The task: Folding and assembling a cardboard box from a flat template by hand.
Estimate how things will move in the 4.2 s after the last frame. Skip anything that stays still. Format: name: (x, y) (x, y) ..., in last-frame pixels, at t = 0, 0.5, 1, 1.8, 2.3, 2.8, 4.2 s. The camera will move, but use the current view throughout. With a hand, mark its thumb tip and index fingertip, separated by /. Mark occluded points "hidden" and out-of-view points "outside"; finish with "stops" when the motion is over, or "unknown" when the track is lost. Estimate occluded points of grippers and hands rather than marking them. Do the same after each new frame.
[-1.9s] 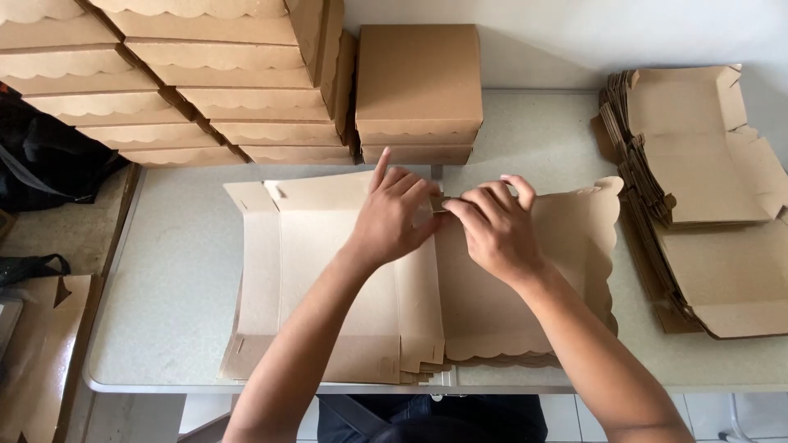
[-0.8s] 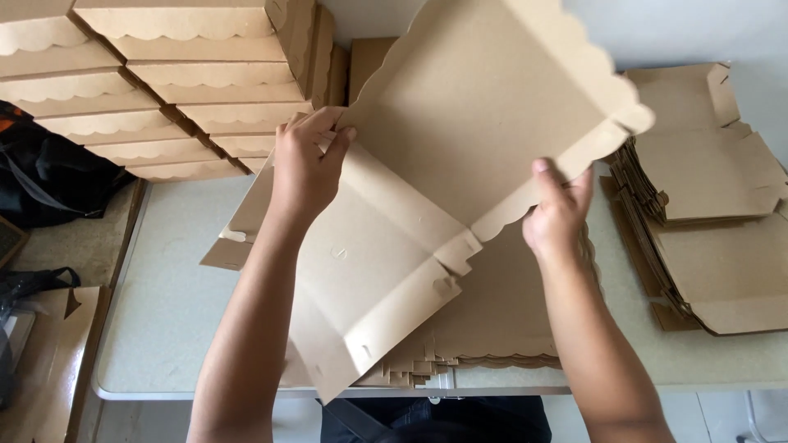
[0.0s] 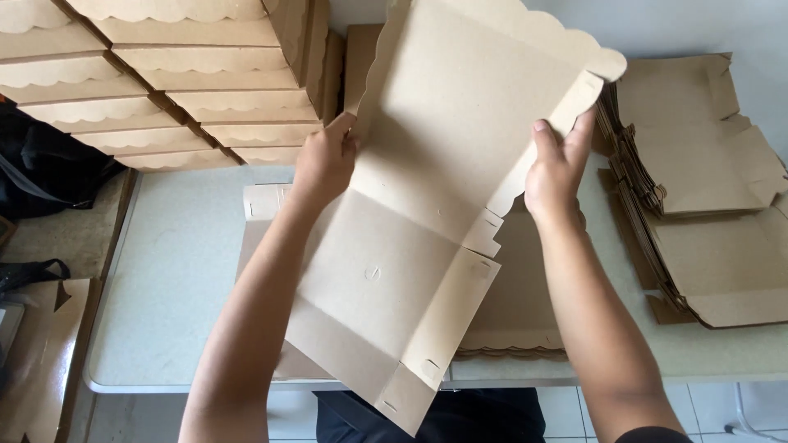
brown cardboard box template with scalloped lid: (421, 215) (409, 220) (402, 221) (392, 225) stops
left hand: (351, 144)/(356, 126) (482, 201)/(454, 157) (447, 188)/(446, 187) (444, 212)/(438, 214) (467, 206)/(465, 210) (469, 211)/(465, 216) (467, 219)/(464, 226)
right hand: (533, 116)/(583, 78) (478, 184)/(494, 151) (478, 191)/(474, 186) (487, 205)/(483, 208) (480, 207)/(491, 211) (486, 214)/(493, 217) (485, 224)/(491, 226)

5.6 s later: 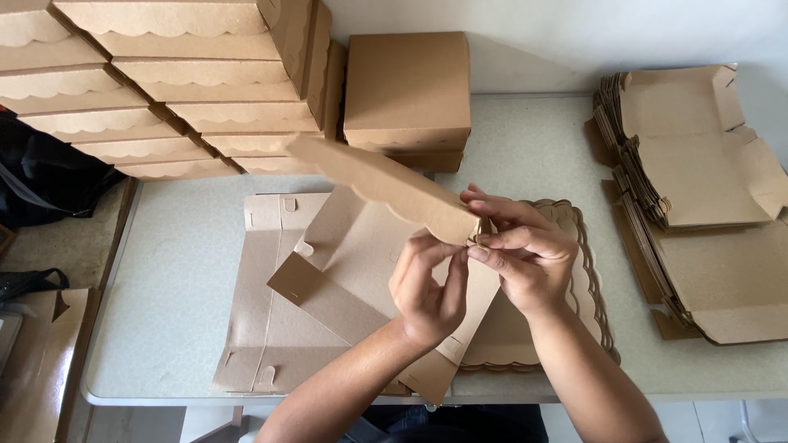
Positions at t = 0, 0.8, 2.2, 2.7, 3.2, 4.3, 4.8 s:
brown cardboard box template with scalloped lid: (388, 246) (384, 240) (409, 241) (396, 253) (404, 252) (369, 206) (337, 198)
left hand: (462, 242)/(463, 242) (472, 237)/(481, 234) (369, 139)/(372, 138) (415, 184)/(422, 173) (440, 107)/(454, 109) (268, 42)/(277, 39) outside/(156, 15)
right hand: (469, 253)/(481, 246) (483, 242)/(497, 235) (579, 152)/(618, 75) (484, 187)/(456, 170) (547, 72)/(514, 137) (463, 248)/(473, 225) (436, 240)/(438, 214)

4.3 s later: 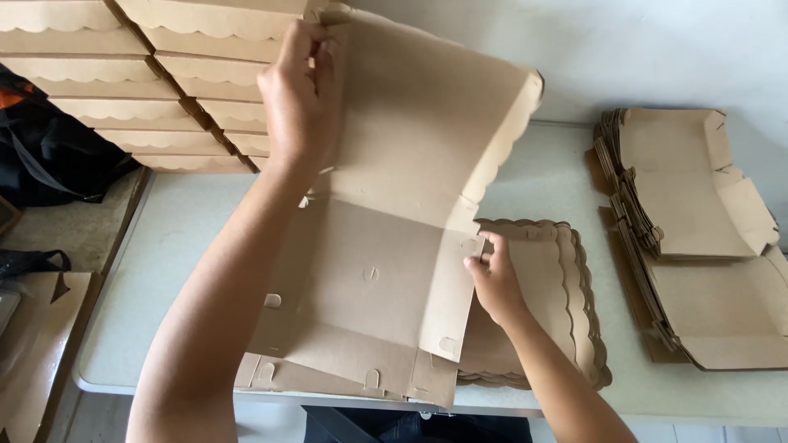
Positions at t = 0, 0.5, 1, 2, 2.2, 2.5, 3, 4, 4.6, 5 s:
brown cardboard box template with scalloped lid: (388, 209) (360, 199) (328, 206) (319, 169) (317, 161) (336, 165) (397, 199) (440, 242) (442, 249) (446, 248)
left hand: (319, 49)/(327, 47) outside/(222, 15) (145, 8)/(153, 25) unknown
right hand: (470, 259)/(480, 238) (446, 249)/(449, 224) (447, 357)/(447, 318) (469, 366)/(466, 313) (450, 304)/(470, 266) (476, 297)/(463, 266) (540, 275)/(539, 274) (475, 246)/(469, 248) (458, 241)/(459, 235) (441, 240)/(450, 234)

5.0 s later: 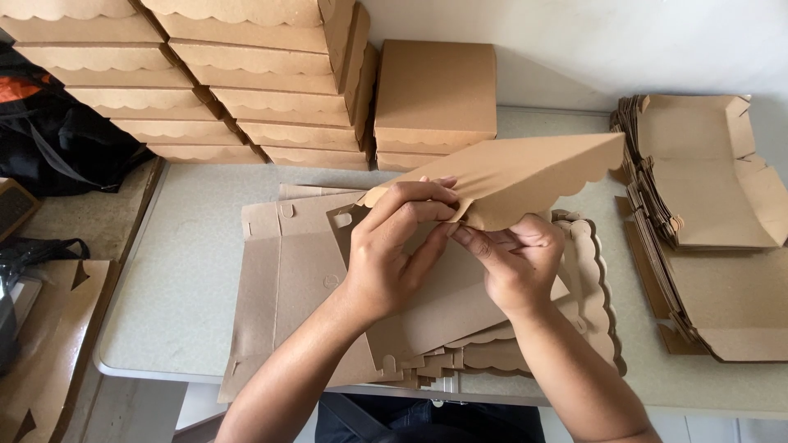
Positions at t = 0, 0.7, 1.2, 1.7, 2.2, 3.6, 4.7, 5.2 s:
brown cardboard box template with scalloped lid: (462, 234) (471, 225) (471, 221) (472, 221) (471, 223) (473, 231) (439, 207) (423, 214)
left hand: (456, 221)/(454, 214) (458, 227)/(460, 222) (456, 221)/(456, 217) (453, 215)/(447, 212) (447, 217)/(454, 209) (449, 209)/(446, 206) (356, 169)/(353, 163) (458, 201)/(448, 198)
right hand: (456, 227)/(465, 220) (470, 224)/(478, 232) (471, 238)/(479, 242) (466, 227)/(473, 230) (472, 226)/(471, 225) (465, 229)/(455, 221) (532, 207)/(555, 184) (503, 217)/(505, 210)

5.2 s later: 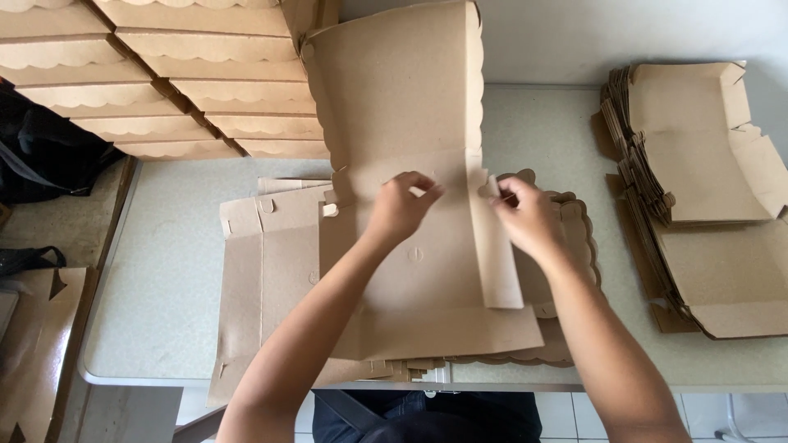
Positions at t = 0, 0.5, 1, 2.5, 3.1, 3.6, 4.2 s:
brown cardboard box template with scalloped lid: (406, 203) (394, 213) stops
left hand: (442, 188)/(432, 185) (465, 192)/(455, 193) (453, 214)/(452, 211) (452, 222)/(449, 219) (454, 229)/(451, 228) (457, 226)/(452, 231) (455, 227)/(448, 223)
right hand: (489, 202)/(491, 195) (468, 216)/(466, 219) (475, 205)/(471, 209) (461, 208)/(461, 222) (461, 212)/(464, 223) (463, 212)/(464, 225) (457, 214)/(466, 221)

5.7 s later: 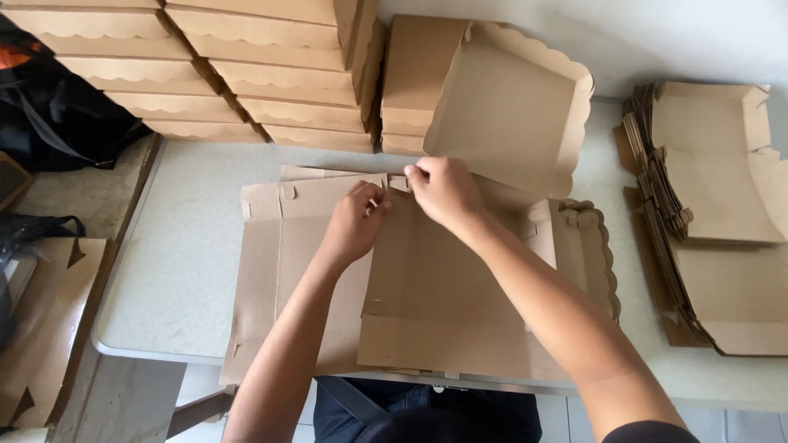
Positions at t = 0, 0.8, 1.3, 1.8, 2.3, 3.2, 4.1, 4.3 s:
left hand: (386, 205)/(385, 203) (410, 207)/(411, 214) (410, 205)/(411, 213) (410, 205)/(412, 211) (405, 206)/(409, 213) (404, 214)/(405, 222) stops
right hand: (411, 172)/(420, 186) (415, 219)/(423, 210) (411, 221)/(421, 214) stops

